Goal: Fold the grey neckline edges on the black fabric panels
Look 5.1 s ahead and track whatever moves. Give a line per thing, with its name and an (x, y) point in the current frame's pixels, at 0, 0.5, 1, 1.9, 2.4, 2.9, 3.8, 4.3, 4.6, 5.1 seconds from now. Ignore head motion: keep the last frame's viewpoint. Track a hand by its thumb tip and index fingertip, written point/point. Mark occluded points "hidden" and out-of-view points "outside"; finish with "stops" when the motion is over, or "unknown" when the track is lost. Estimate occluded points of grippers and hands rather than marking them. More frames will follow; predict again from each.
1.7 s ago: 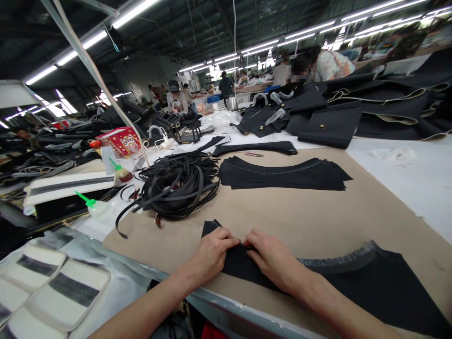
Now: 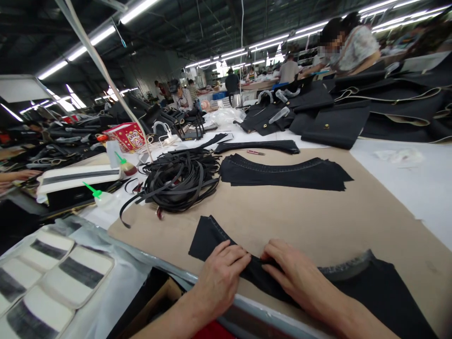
black curved fabric panel: (286, 285) (280, 288) (279, 289) (278, 287) (275, 285) (286, 290) (298, 297) (291, 303) (303, 310) (306, 312)
left hand: (237, 270)/(256, 259) (221, 251)/(229, 241) (217, 252)/(231, 244) (252, 262)/(265, 262) (255, 265)/(269, 269) (255, 276)/(276, 264) (285, 302)/(295, 279) (281, 281)/(290, 276) (286, 286)/(308, 289) (293, 290)/(309, 293)
right hand: (266, 265)/(265, 268) (268, 273)/(266, 274) (269, 272)/(266, 272) (274, 268)/(267, 265) (280, 272)/(273, 273) (296, 279)/(292, 286) (305, 284)/(298, 290) (301, 289)/(297, 286) (313, 292)/(308, 294) (321, 296)/(315, 301)

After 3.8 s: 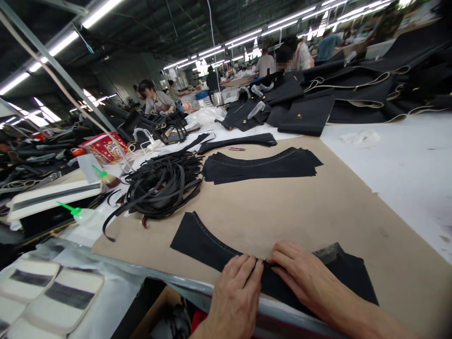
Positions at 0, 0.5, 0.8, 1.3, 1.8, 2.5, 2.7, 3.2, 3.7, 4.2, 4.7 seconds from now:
black curved fabric panel: (268, 280) (263, 286) (273, 290) (276, 291) (277, 287) (265, 284) (263, 284) (263, 280) stops
left hand: (257, 286)/(266, 264) (254, 268)/(261, 262) (259, 272)/(277, 271) (265, 274)/(279, 274) (270, 285)/(286, 268) (287, 297)/(299, 275) (288, 298)/(301, 278) (304, 289)/(321, 285) (313, 291)/(334, 289) (315, 306)/(332, 284) (331, 296)/(349, 291)
right hand: (275, 266)/(269, 273) (272, 272)/(269, 270) (282, 272)/(278, 275) (289, 274)/(283, 280) (301, 280)/(297, 287) (316, 286)/(312, 294) (316, 288)/(312, 295) (330, 291)/(325, 285) (343, 290)/(340, 292) (358, 294)/(339, 281) (360, 295)/(353, 294)

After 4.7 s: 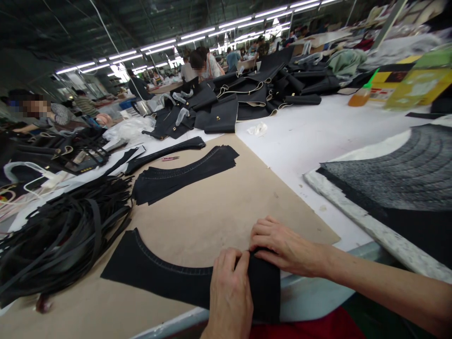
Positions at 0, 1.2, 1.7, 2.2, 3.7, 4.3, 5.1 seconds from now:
black curved fabric panel: (189, 286) (186, 286) (187, 285) (188, 285) (215, 243) (204, 200) (196, 175)
left hand: (242, 267)/(253, 255) (245, 274)/(258, 249) (245, 274)/(261, 245) (242, 269)/(251, 248) (124, 250)/(126, 253) (137, 207)/(139, 204) (169, 181)/(179, 173)
right hand: (257, 254)/(254, 256) (271, 245)/(260, 250) (271, 242)/(262, 245) (272, 235)/(258, 235) (239, 209)/(237, 213) (226, 156)/(222, 164) (205, 166)/(199, 162)

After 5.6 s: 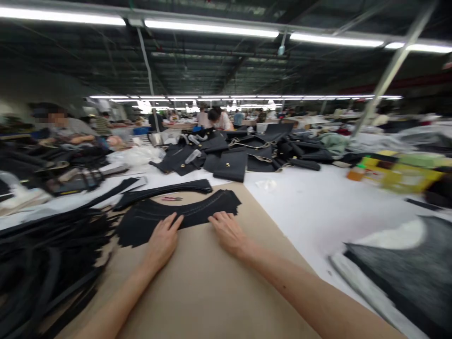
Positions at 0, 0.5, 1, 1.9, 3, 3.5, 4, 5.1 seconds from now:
black curved fabric panel: (392, 297) outside outside outside hidden hidden outside outside
right hand: (218, 229)/(210, 225) outside outside unknown

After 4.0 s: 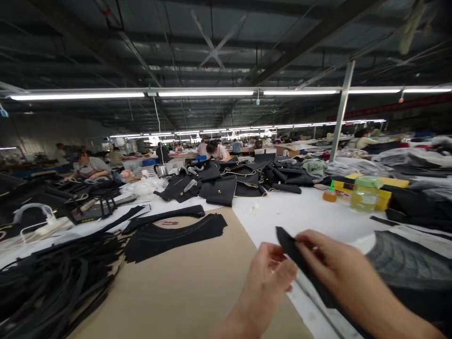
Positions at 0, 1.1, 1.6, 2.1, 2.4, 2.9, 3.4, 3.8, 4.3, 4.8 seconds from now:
black curved fabric panel: (318, 281) outside outside stops
left hand: (296, 259)/(290, 254) outside (25, 334)/(32, 336) outside outside outside outside outside outside outside

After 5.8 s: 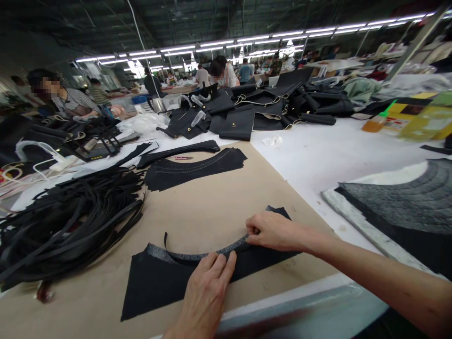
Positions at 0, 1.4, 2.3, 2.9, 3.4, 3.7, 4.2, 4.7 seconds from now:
thin black strip: (215, 259) (225, 257) stops
left hand: (216, 276)/(235, 253) (235, 266)/(255, 241) (240, 261)/(255, 240) (241, 261)/(255, 241) (244, 261)/(255, 240) (248, 262)/(256, 242) (241, 261)/(254, 241) (241, 262)/(253, 242)
right hand: (252, 238)/(256, 240) (271, 218)/(272, 219) (273, 212)/(278, 214) (274, 213)/(278, 214) (271, 213)/(273, 209) stops

